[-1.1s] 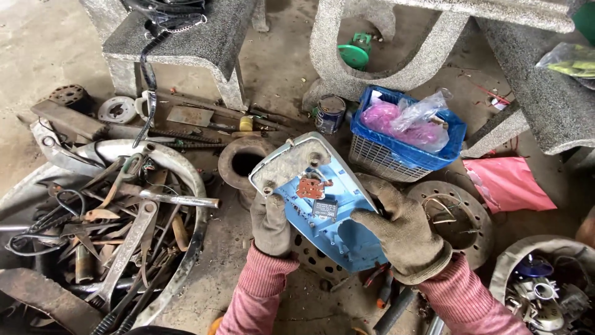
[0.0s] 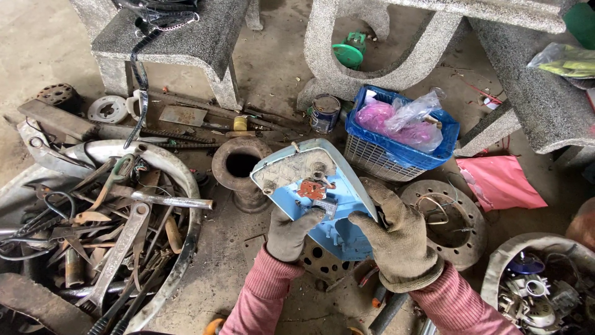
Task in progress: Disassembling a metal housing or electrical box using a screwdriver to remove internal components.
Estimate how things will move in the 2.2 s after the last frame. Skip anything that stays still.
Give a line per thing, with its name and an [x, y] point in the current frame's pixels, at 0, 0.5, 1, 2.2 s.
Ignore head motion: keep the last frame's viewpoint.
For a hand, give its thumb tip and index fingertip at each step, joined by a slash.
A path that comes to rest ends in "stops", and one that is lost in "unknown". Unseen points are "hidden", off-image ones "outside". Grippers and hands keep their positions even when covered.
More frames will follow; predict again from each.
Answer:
light blue plastic housing with metal plate: [321, 200] [328, 202] [350, 208] [328, 217]
left hand: [315, 214]/[319, 202] [325, 236]/[325, 202] [341, 243]/[341, 196] [299, 211]/[316, 202]
right hand: [353, 219]/[363, 184] [360, 215]/[356, 185] [366, 220]/[373, 190] [368, 298]/[386, 273]

